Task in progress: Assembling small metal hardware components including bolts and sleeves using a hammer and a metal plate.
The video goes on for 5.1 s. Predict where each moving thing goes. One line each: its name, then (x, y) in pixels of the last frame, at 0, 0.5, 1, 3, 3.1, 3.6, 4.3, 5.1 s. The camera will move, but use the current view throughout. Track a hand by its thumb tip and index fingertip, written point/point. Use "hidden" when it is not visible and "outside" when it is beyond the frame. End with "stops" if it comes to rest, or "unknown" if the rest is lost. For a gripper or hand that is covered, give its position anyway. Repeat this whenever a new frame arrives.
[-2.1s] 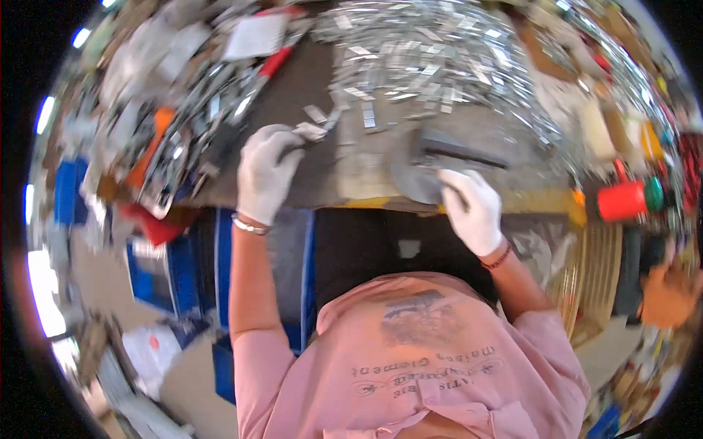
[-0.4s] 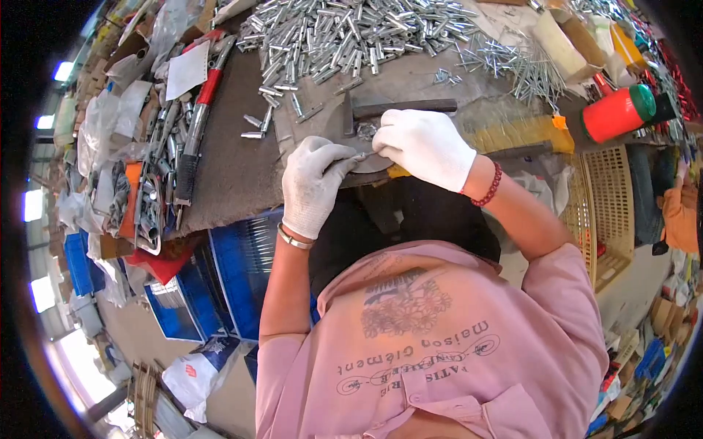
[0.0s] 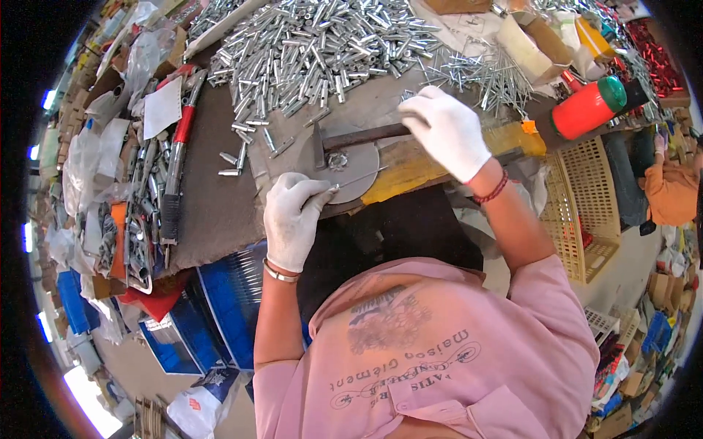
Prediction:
hammer: (359, 137) (359, 137) (359, 137) (352, 135) (352, 127) (354, 175) (354, 148) (365, 142)
thin metal rod: (361, 177) (363, 179) (346, 184) hidden hidden hidden hidden (357, 207)
left hand: (329, 194)/(325, 189) (329, 196)/(326, 190) (330, 196)/(327, 189) (331, 193)/(332, 189) (326, 192)/(328, 186) (333, 193)/(328, 187) (335, 191)/(331, 188) (331, 210)/(313, 181)
right hand: (405, 123)/(405, 118) (427, 104)/(426, 103) (354, 176)/(353, 173) (374, 139)/(365, 125) (381, 145)/(369, 124) (399, 185)/(368, 170) (382, 159)/(369, 144) (369, 224)/(363, 220)

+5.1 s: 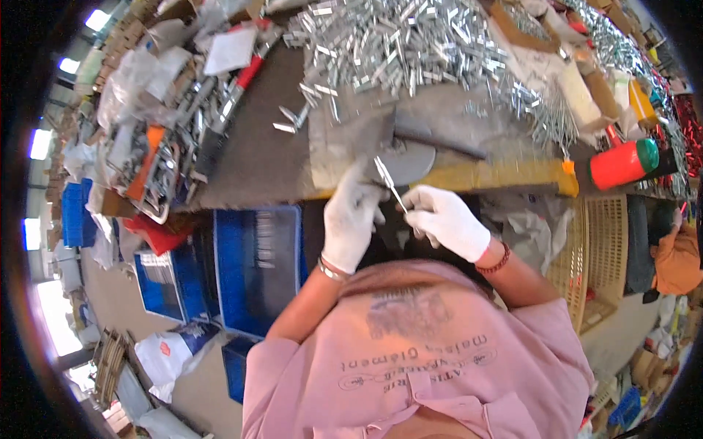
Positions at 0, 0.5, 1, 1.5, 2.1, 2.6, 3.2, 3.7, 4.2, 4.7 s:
silver metal sleeve: (382, 170) (349, 188) hidden hidden hidden hidden hidden hidden hidden hidden
thin metal rod: (399, 199) (377, 228) (287, 283) hidden hidden hidden hidden hidden hidden hidden
silver metal sleeve: (285, 127) (285, 127) (285, 127) (285, 127) (277, 134) (366, 164) (377, 170) (379, 172) (383, 174) (384, 176)
thin metal rod: hidden hidden hidden hidden hidden hidden (410, 173) (403, 174) (396, 174) (416, 173)
left hand: (373, 196)/(363, 164) (354, 209)/(334, 182) (274, 272)/(266, 273) (259, 264)/(254, 269) (281, 141)/(279, 133) (361, 171)/(358, 168) (380, 177)/(376, 169) (375, 180)/(375, 174) stops
right hand: (407, 217)/(401, 213) (395, 233)/(385, 210) (444, 163)/(437, 140) (444, 169)/(435, 149) (426, 196)/(420, 183) (519, 125)/(513, 122) (428, 180)/(424, 174) (418, 176)/(416, 177) (409, 173)/(411, 173) (454, 137)/(452, 132)

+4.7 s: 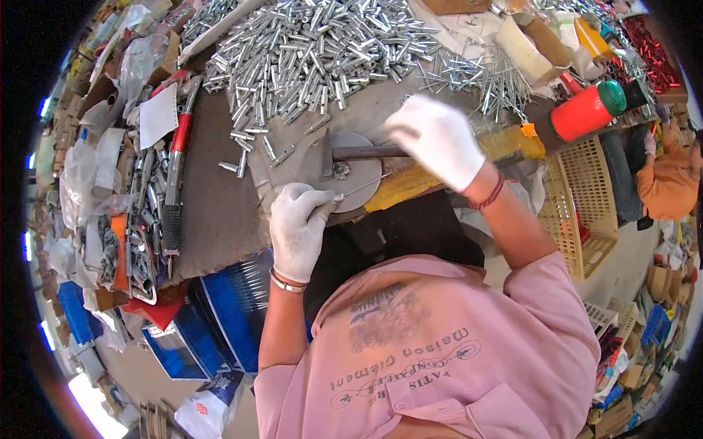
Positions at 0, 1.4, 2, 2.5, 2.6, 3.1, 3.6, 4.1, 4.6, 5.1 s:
hammer: (365, 151) (365, 151) (365, 156) (363, 169) (364, 173) (368, 168) (357, 169) (370, 149) stops
left hand: (331, 205)/(329, 200) (337, 203)/(332, 200) (336, 205)/(335, 201) (334, 200)/(332, 196) (335, 201)/(333, 196) (336, 198)/(331, 193) (332, 199)/(330, 190) (328, 205)/(343, 189) stops
right hand: (396, 133)/(394, 129) (350, 189)/(348, 186) (377, 168)/(367, 154) (402, 184)/(373, 161) (403, 190)/(372, 169) (403, 191)/(373, 172) (399, 188)/(371, 166) (397, 157)/(382, 144) (382, 186)/(385, 176) (380, 184)/(386, 178)

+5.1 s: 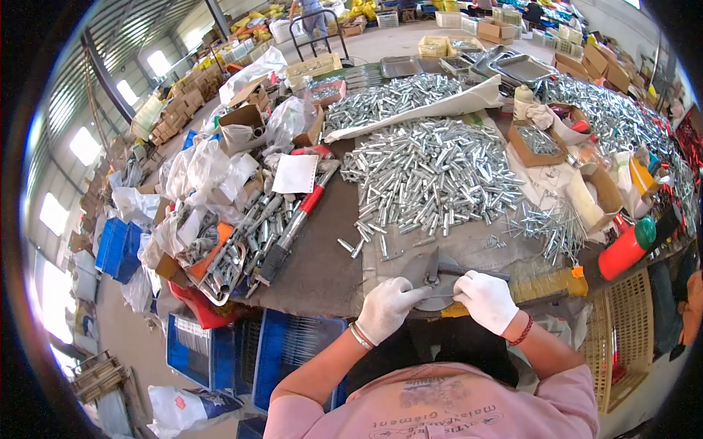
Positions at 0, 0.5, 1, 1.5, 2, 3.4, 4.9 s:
thin metal rod: (442, 295) (446, 292) (447, 298) (444, 291) (444, 298) (323, 373) hidden
silver metal sleeve: (346, 245) (346, 245) (346, 245) (346, 245) (346, 245) (346, 245) (342, 261)
left hand: (414, 301)/(428, 291) (411, 299)/(428, 291) (416, 304)/(419, 299) (416, 300)/(414, 296) (412, 304)/(412, 299) (307, 368)/(299, 366) (343, 264)/(340, 262)
right hand: (455, 298)/(461, 295) (467, 279)/(465, 265) (473, 303)/(468, 279) (475, 303)/(454, 286) (463, 291)/(456, 275) (465, 292)/(454, 277) (427, 310)/(418, 301)

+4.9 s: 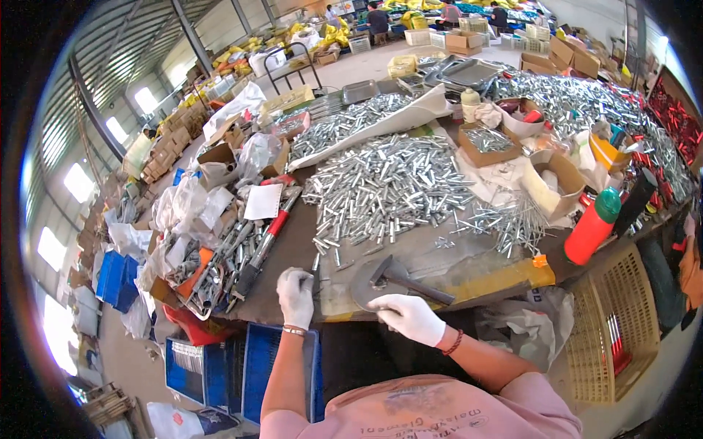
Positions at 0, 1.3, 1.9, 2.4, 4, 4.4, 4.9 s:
silver metal sleeve: (305, 275) (305, 280) (304, 284) (300, 279) (368, 305) stops
left hand: (308, 279)/(305, 277) (308, 279)/(303, 277) (304, 280)/(298, 276) (298, 280)/(294, 275) (370, 308)/(368, 302) stops
right hand: (380, 314)/(372, 306) (391, 307)/(382, 300) (387, 316)/(381, 309) (487, 253)/(484, 246) (403, 304)/(402, 304) (404, 298)/(403, 298) (400, 301)/(396, 300)

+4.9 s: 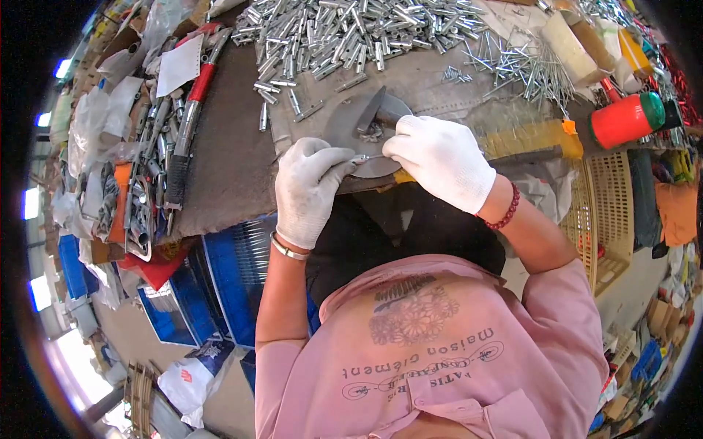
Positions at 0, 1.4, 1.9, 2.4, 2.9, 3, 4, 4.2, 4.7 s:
hammer: (395, 116) (395, 116) (395, 116) (405, 117) (382, 157) (388, 138) (407, 111) stops
silver metal sleeve: (357, 159) (357, 162) (363, 158) (362, 158) (355, 162) (361, 159) (341, 178) (286, 197) hidden
thin metal rod: (375, 157) hidden hidden (397, 148) (405, 146) (384, 153) (367, 212) (323, 231) hidden
left hand: (350, 166)/(349, 155) (355, 167)/(355, 160) (356, 166)/(353, 161) (356, 166)/(354, 157) (355, 168)/(353, 158) (353, 168)/(352, 157) (353, 200)/(329, 170) (295, 220)/(279, 200) (272, 286)/(265, 286)
right hand: (401, 155)/(395, 154) (366, 142)/(336, 125) (369, 145)/(339, 127) (428, 129)/(411, 103) (429, 175)/(395, 151) (422, 163)/(393, 133) (382, 234)/(373, 212) (410, 177)/(391, 139) (421, 147)/(403, 122)

